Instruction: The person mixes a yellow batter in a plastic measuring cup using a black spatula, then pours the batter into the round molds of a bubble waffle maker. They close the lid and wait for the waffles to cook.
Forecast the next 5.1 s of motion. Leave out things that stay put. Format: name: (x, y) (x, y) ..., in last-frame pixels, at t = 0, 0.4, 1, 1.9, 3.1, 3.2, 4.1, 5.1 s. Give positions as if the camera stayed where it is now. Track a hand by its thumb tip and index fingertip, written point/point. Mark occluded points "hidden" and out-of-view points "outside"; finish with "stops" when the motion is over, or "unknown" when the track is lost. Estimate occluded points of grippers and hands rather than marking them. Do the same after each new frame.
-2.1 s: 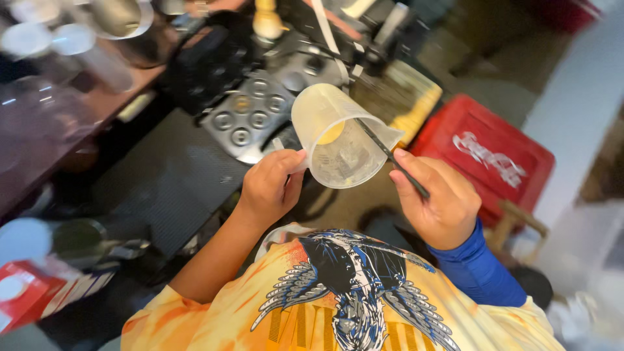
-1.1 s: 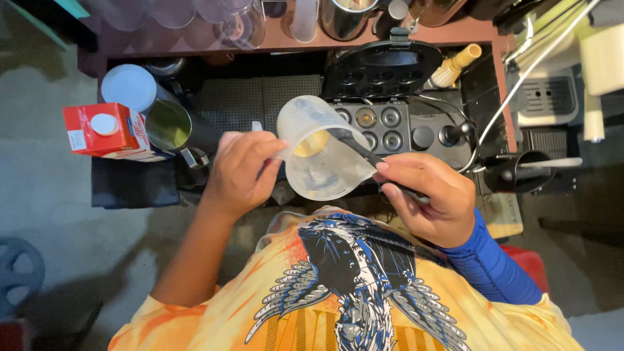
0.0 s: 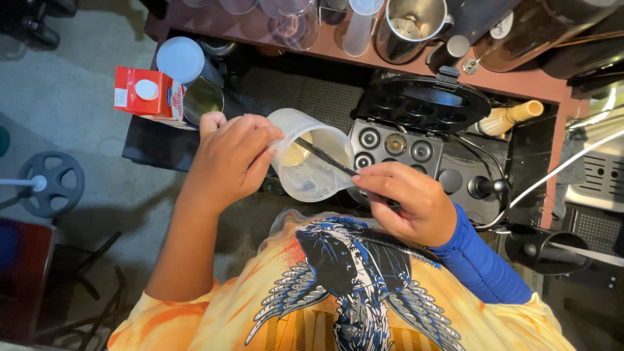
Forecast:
translucent plastic measuring cup: (307, 154) (298, 126) (299, 111) (369, 126) (322, 130) (322, 131) (321, 127) (303, 124)
black spatula: (341, 168) (341, 158) (353, 140) (399, 148) (432, 194) (436, 194) (461, 197) (443, 174)
left hand: (272, 150)/(276, 138) (263, 145)/(266, 132) (275, 141)/(278, 130) (315, 148)/(317, 137) (292, 148)/(294, 136) (292, 148)/(294, 136) (294, 139)/(293, 130) (282, 141)/(281, 133)
right hand: (376, 198)/(360, 182) (365, 185)/(362, 165) (345, 222)/(341, 217) (416, 174)/(422, 144) (472, 219)/(480, 207) (478, 221)/(488, 209) (520, 225)/(521, 215) (516, 182)/(504, 182)

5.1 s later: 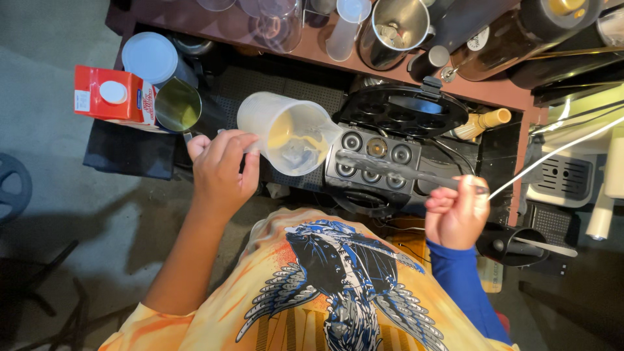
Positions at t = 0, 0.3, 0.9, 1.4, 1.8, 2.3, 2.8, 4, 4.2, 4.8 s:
translucent plastic measuring cup: (284, 134) (293, 128) (303, 138) (313, 137) (324, 134) (298, 134) (292, 138) stops
black spatula: (409, 173) (398, 179) (403, 178) (431, 163) (404, 166) (308, 144) (298, 153) stops
black waffle maker with quilted lid: (384, 143) (384, 143) (384, 143) (384, 143) (384, 143) (384, 143) (384, 143) (385, 177) (390, 183) (371, 198)
red and white milk carton: (118, 98) (118, 98) (118, 98) (118, 98) (118, 98) (118, 98) (118, 98) (118, 98) (118, 98) (52, 126)
left hand: (254, 148)/(253, 140) (257, 151)/(256, 141) (265, 152)/(265, 140) (279, 148)/(277, 134) (289, 144)/(284, 132) (259, 148)/(255, 143) (258, 132)/(261, 135) (180, 208)/(163, 208) (168, 173)/(92, 163) (84, 140)/outside
right hand: (472, 177)/(462, 178) (471, 190)/(460, 185) (458, 198)/(445, 188) (497, 178)/(470, 176) (457, 185)/(433, 176) (311, 167)/(308, 146) (318, 194)/(327, 130) (375, 231)/(376, 221) (367, 228)/(370, 217) (349, 262)/(353, 261)

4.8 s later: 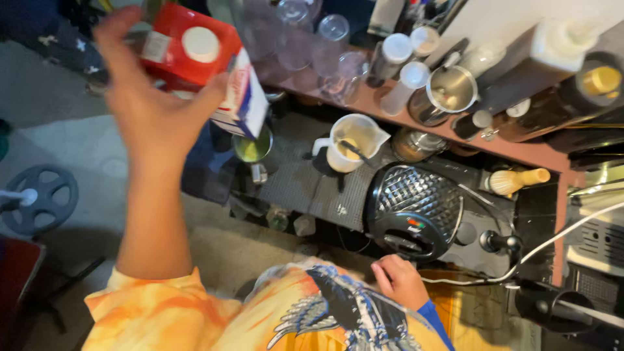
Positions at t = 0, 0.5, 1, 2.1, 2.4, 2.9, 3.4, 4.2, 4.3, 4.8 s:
red and white milk carton: (207, 70) (274, 86) (264, 118) (279, 116) stops
steel pitcher of green liquid: (253, 144) hidden hidden (279, 194) (238, 172) hidden hidden hidden hidden hidden
dark blue cloth: (207, 168) (207, 168) (207, 168) (204, 165) (184, 151) (192, 171) (211, 168) (178, 149) stops
left hand: (214, 90)/(140, 34) (291, 82)/(243, 43) (256, 136)/(213, 96) (226, 172)/(224, 165) (162, 143)/(166, 131) (209, 174)/(209, 154) (209, 182)/(202, 140) (360, 245)/(360, 173) (397, 261)/(408, 188) (460, 280)/(453, 243)
right hand: (375, 268)/(379, 268) (377, 265)/(380, 263) (294, 238)/(292, 233) (296, 229)/(289, 239) (253, 208)/(250, 211) (200, 215)/(200, 202) (249, 236)/(260, 224) (361, 279)/(369, 264) (376, 289)/(384, 272) (425, 316)/(430, 298)

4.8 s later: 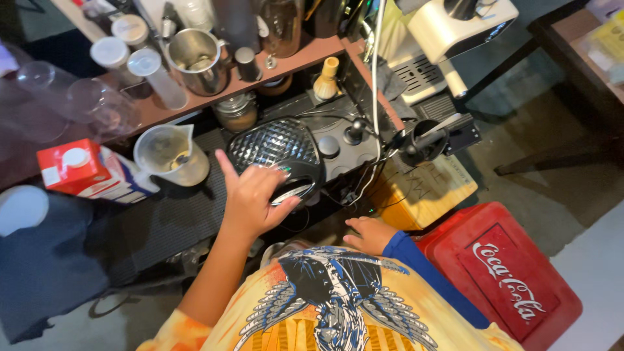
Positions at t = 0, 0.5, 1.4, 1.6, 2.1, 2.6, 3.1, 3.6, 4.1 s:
left hand: (300, 199)/(282, 175) (284, 204)/(268, 193) (209, 303)/(193, 306) (132, 319)/(116, 324) (31, 286)/(31, 291) (97, 208)/(96, 229) (110, 224)/(125, 231) (110, 246)/(126, 243) (142, 250)/(136, 261)
right hand: (347, 238)/(348, 221) (356, 230)/(358, 213) (314, 242)/(313, 224) (292, 235)/(294, 217) (262, 236)/(268, 218) (269, 228)/(279, 218) (215, 210)/(219, 199) (214, 225)/(217, 211) (234, 225)/(238, 210)

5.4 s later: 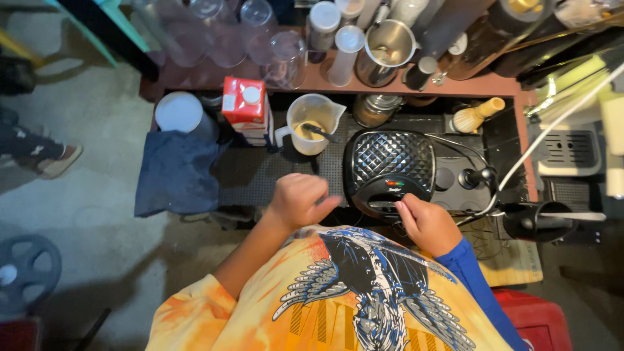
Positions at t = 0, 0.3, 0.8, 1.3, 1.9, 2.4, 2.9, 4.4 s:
left hand: (340, 200)/(319, 198) (353, 191)/(319, 198) (404, 179)/(374, 169) (408, 174)/(385, 164) (410, 139)/(407, 101) (409, 132)/(410, 96) (409, 130)/(409, 93) (430, 159)/(436, 119)
right hand: (396, 206)/(409, 211) (472, 213)/(465, 218) (456, 210)/(461, 220) (469, 210)/(469, 216) (411, 143)/(426, 115) (398, 132)/(418, 96) (454, 112)/(459, 94) outside

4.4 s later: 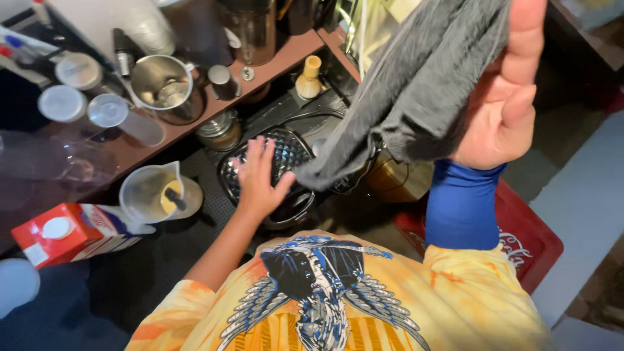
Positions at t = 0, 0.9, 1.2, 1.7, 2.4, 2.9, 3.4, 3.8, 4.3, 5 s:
gray cleaning cloth: (424, 83) (239, 176) (221, 179) (258, 159) (279, 166) (262, 175) (303, 178) (376, 201) (531, 187) (478, 231)
left hand: (292, 176)/(269, 143) (223, 199)/(216, 188) (208, 210)/(203, 198) (227, 212)/(209, 189) (245, 212)/(222, 192) (272, 228)/(245, 200) (247, 193)/(221, 186) (357, 223)/(344, 201) (448, 137)/(440, 148) (492, 185)/(488, 184)
right hand: (524, 98)/(515, 16) (225, 191)/(226, 145) (219, 198)/(207, 165) (251, 161)/(247, 128) (276, 164)/(274, 133) (268, 200)/(253, 173) (309, 195)/(301, 168) (388, 204)/(383, 189) outside (500, 277)/(508, 258)

